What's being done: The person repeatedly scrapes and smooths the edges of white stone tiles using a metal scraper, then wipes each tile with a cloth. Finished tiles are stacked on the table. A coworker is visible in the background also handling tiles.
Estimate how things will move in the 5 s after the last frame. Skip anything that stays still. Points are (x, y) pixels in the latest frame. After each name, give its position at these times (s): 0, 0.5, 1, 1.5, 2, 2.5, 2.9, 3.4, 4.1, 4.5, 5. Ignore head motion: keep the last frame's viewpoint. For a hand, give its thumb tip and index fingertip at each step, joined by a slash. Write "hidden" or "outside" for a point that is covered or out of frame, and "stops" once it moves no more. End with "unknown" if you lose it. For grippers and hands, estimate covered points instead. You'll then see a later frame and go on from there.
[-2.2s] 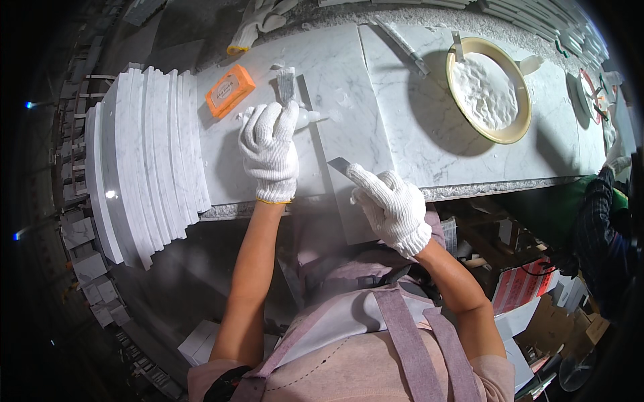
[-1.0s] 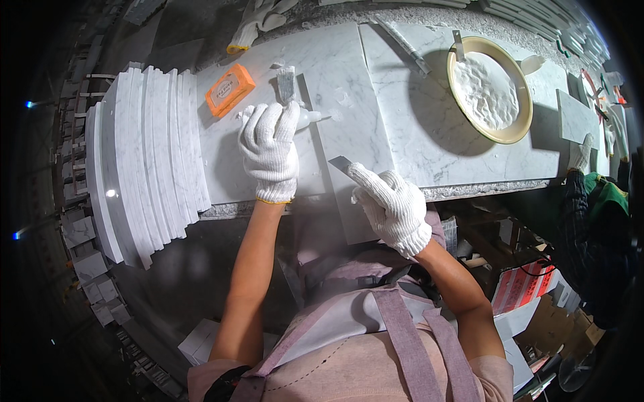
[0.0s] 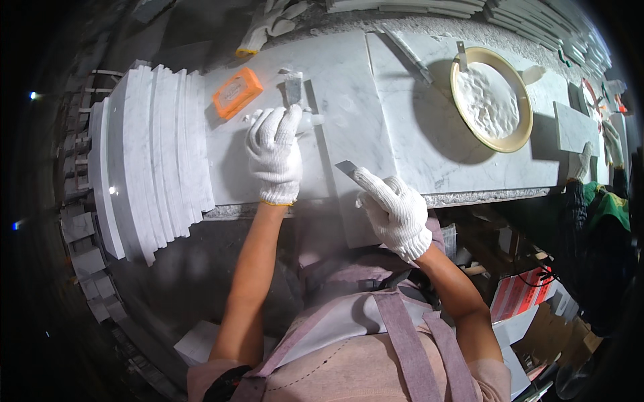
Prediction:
translucent glue squeeze bottle: (303, 121) (245, 136) stops
flat metal scraper blade: (349, 170) (401, 198) (343, 225) (340, 245) (340, 263) (349, 247) (351, 238) (356, 235) stops
left hand: (289, 125)/(295, 107) (258, 140)/(238, 134) (260, 133)/(236, 132) (261, 163)/(226, 153) (323, 172)/(310, 154) (357, 113)/(349, 83) (339, 115)/(347, 100) (344, 95)/(333, 72) (337, 106)/(320, 80) (358, 105)/(342, 74) (367, 119)/(356, 81)
right hand: (369, 197)/(356, 170) (413, 233)/(408, 199) (361, 245)/(352, 223) (359, 263)/(349, 253) (359, 277)/(349, 263) (366, 259)/(356, 244) (367, 249)/(360, 238) (366, 246)/(358, 233) (367, 241)/(360, 229) (367, 241)/(359, 229) (369, 244)/(363, 233)

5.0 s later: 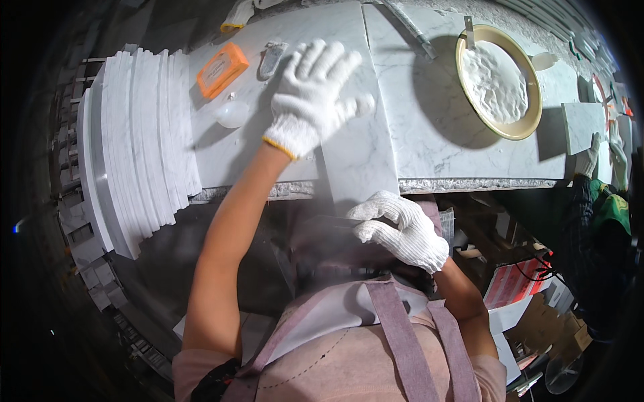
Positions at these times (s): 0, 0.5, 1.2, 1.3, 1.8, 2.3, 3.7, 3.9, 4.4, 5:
flat metal scraper blade: (347, 221) (381, 254) (403, 223) (401, 203) (376, 75) (360, 70) (343, 76) (342, 85) (337, 88) (333, 95)
rectangular white marble tile: (355, 134) (357, 135) (364, 142) stops
left hand: (362, 95)/(350, 54) (361, 56)/(347, 40) (392, 120)/(392, 74) (386, 108)/(384, 73) (345, 155)/(334, 126) (348, 154)/(339, 131) (343, 155)/(339, 133) stops
right hand: (361, 231)/(355, 220) (396, 252)/(392, 241) (413, 236)/(411, 222) (417, 224)/(413, 207) (401, 100)/(394, 78) (391, 91)/(375, 69) (381, 102)/(358, 78) (381, 107)/(358, 83) (377, 108)/(353, 85) (374, 107)/(349, 88)

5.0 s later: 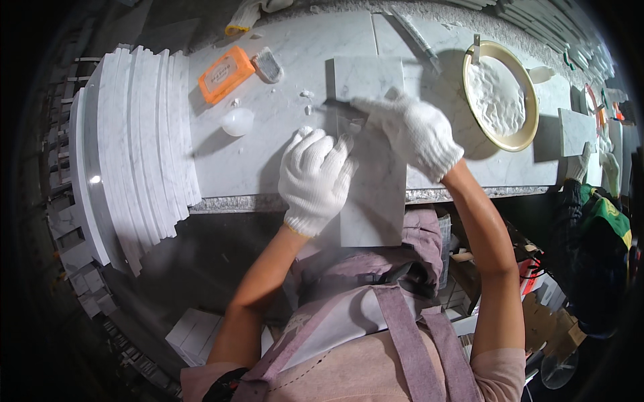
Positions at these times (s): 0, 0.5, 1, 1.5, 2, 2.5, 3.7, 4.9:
flat metal scraper blade: (341, 106) (428, 146) (441, 162) (393, 177) (399, 182) (403, 218) (398, 210) (391, 204)
small gray sanding block: (269, 66) (269, 66) (269, 66) (269, 66) (269, 66) (269, 66) (267, 62) (309, 66)
left hand: (350, 162)/(343, 142) (380, 203)/(383, 174) (394, 161)/(390, 117) (375, 46)/(357, 17) (402, 157)/(400, 112) (396, 129)/(393, 91) (323, 93)/(298, 69) (297, 88)/(299, 73)
right hand: (382, 119)/(358, 98) (443, 170)/(444, 138) (448, 190)/(446, 164) (399, 204)/(399, 174) (408, 208)/(397, 203) (407, 240)/(394, 230) (404, 225)/(392, 221) (396, 221)/(388, 215)

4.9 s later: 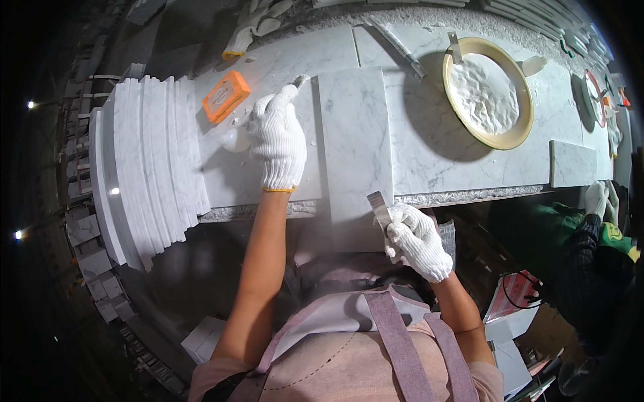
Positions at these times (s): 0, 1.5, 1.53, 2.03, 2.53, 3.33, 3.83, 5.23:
flat metal scraper blade: (380, 210) (482, 120) (482, 118) (480, 119) (478, 119) (481, 122) (477, 122) (428, 152)
left hand: (289, 105)/(290, 91) (337, 169)/(334, 152) (337, 170)/(333, 152) (336, 170)/(333, 152) (336, 169)/(334, 152) (336, 169)/(333, 152) (341, 168)/(336, 151) (274, 167)/(240, 161)
right hand: (384, 226)/(378, 221) (501, 141)/(502, 128) (499, 139)/(501, 127) (497, 134)/(496, 126) (498, 134)/(497, 126) (500, 136)/(498, 129) (496, 141)/(494, 133) (419, 181)/(412, 172)

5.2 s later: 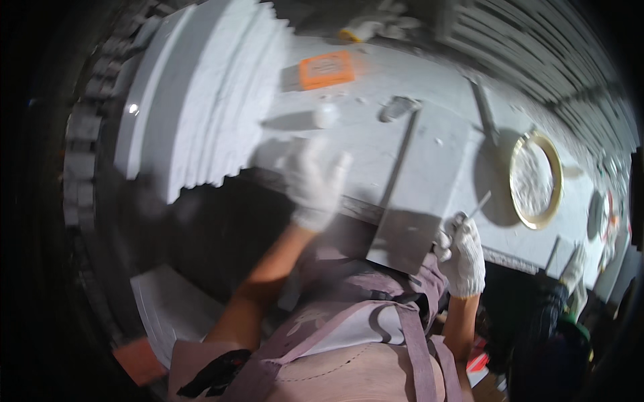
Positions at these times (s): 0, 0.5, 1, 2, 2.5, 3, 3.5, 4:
translucent glue squeeze bottle: (325, 115) (313, 109) (376, 138) (377, 136) (379, 137) (379, 136) (378, 135) (393, 133)
flat metal scraper blade: (479, 206) (483, 205) (458, 177) (437, 155) (440, 155) (437, 158) (439, 155) (427, 199)
left hand: (345, 157)/(321, 136) (326, 114)/(304, 110) (383, 144)/(375, 128) (389, 149)/(373, 125) (390, 149)/(374, 126) (390, 147)/(376, 126) (387, 145)/(374, 122) (387, 141)/(388, 115)
right hand: (465, 226)/(458, 216) (469, 217)/(465, 205) (455, 199)/(467, 173) (441, 185)/(441, 163) (442, 183)/(444, 161) (441, 188)/(440, 164) (441, 183)/(442, 161) (425, 231)/(434, 202)

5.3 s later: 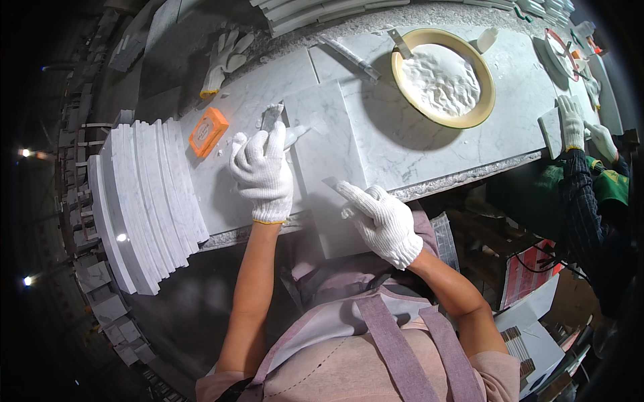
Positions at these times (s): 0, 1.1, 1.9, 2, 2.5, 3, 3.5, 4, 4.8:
translucent glue squeeze bottle: (291, 137) (292, 137) (211, 178) stops
flat metal scraper blade: (335, 185) (336, 185) (371, 210) (354, 215) (313, 261) (332, 242) (335, 230) (343, 220) (341, 216)
left hand: (276, 148)/(279, 125) (277, 146)/(279, 126) (222, 173)/(208, 178) (224, 174)/(209, 178) (227, 185)/(204, 186) (322, 157)/(295, 130) (326, 129)/(314, 99) (328, 129)/(310, 93) (325, 142)/(314, 116)
right hand: (354, 213)/(342, 185) (356, 215)/(340, 183) (383, 236)/(376, 207) (369, 244)/(361, 210) (345, 274)/(318, 251) (343, 255)/(336, 239) (350, 244)/(343, 227) (359, 236)/(352, 221) (357, 232)/(354, 214)

